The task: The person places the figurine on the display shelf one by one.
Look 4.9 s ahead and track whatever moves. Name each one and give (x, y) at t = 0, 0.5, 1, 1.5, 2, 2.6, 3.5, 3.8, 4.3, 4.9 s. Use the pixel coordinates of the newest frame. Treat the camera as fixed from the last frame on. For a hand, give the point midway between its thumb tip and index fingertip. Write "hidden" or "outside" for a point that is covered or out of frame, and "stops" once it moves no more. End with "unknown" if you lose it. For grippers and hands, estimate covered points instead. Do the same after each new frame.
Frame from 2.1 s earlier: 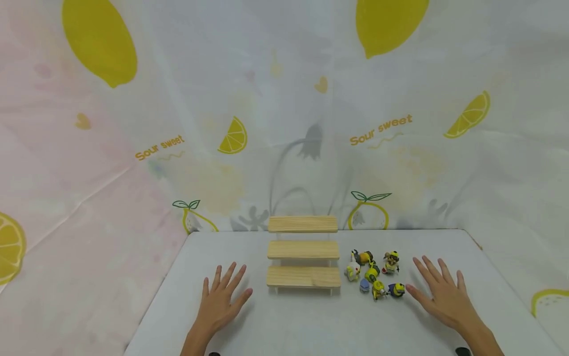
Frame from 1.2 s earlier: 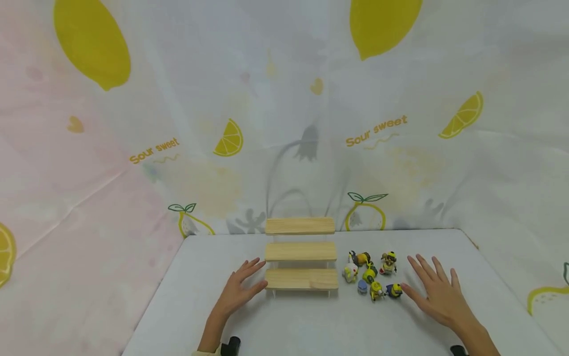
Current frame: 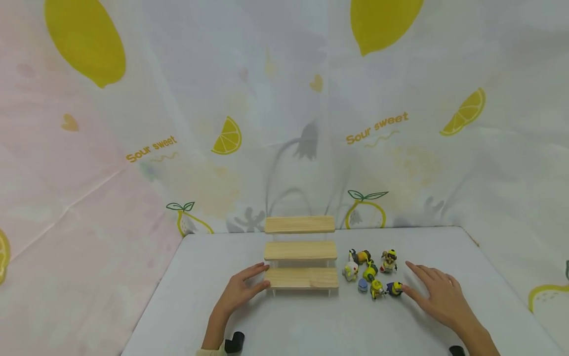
yellow and purple figurine: (395, 289) (395, 289) (395, 289) (394, 290) (394, 281) (367, 267) (313, 261) (301, 262) (281, 266) (275, 271)
right hand: (399, 278) (396, 283) (394, 288) (394, 289) (395, 280) (365, 265) (313, 258) (299, 258) (276, 261) (269, 266)

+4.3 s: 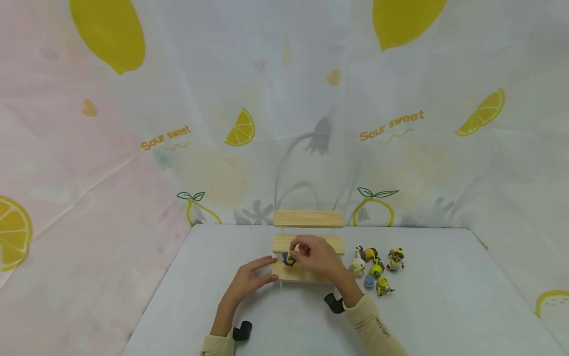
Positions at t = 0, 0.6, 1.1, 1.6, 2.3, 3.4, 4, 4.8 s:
right hand: (285, 254) (277, 259) (277, 261) (279, 261) (302, 262) (349, 270) (367, 275) (379, 288)

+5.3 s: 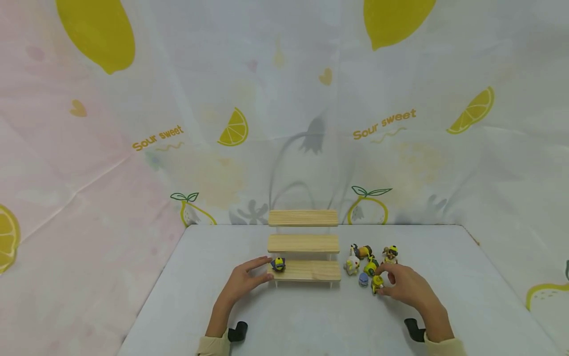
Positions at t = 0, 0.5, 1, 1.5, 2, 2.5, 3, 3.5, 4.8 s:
yellow minion figurine: (378, 284) (376, 284) (374, 275) (362, 269) (349, 261) (331, 258) (315, 258) (306, 260) (300, 265)
right hand: (373, 287) (372, 286) (369, 280) (358, 272) (344, 264) (326, 261) (310, 261) (300, 262) (294, 267)

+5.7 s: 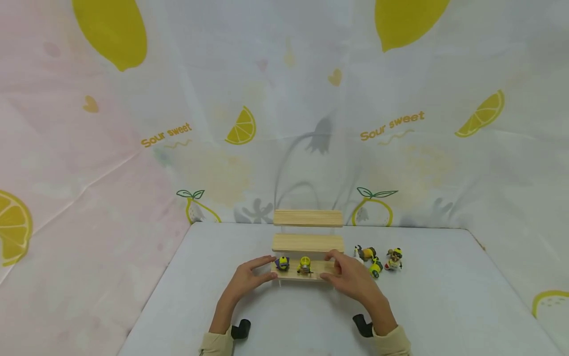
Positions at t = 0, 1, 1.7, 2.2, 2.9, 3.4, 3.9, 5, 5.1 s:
small blue figurine: (367, 281) (367, 281) (367, 281) (368, 280) (369, 278) (369, 274) (364, 269) (343, 262) (340, 261)
right hand: (318, 270) (349, 278) (360, 281) (363, 282) (364, 280) (363, 277) (358, 273) (337, 265) (335, 264)

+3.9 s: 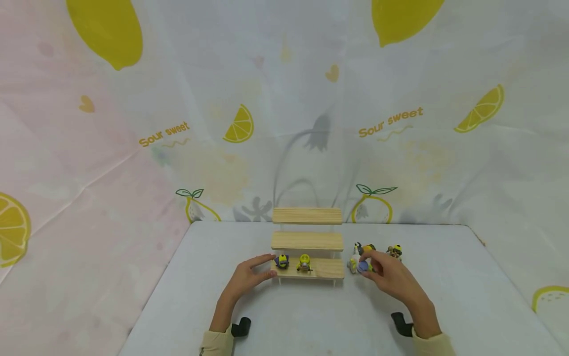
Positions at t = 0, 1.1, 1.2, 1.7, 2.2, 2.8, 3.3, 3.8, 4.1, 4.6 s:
small blue figurine: (364, 266) (342, 260) (339, 259) (333, 261) stops
right hand: (357, 270) (336, 262) (335, 262) (327, 262) (325, 266) (324, 266) (324, 265) (328, 262) (337, 263) (349, 267)

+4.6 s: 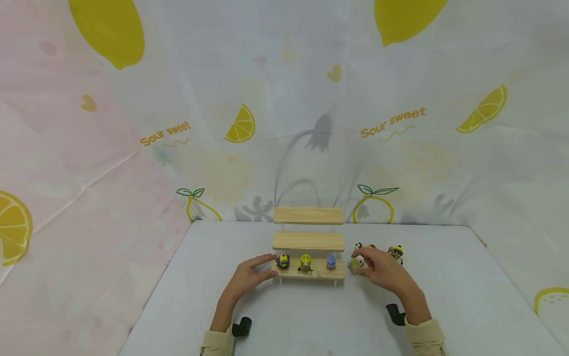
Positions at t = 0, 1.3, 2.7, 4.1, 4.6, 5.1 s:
white and yellow figurine: (357, 265) (356, 265) (361, 253) (312, 231) (296, 232) (287, 236)
right hand: (350, 267) (350, 263) (359, 251) (309, 229) (291, 228) (282, 232)

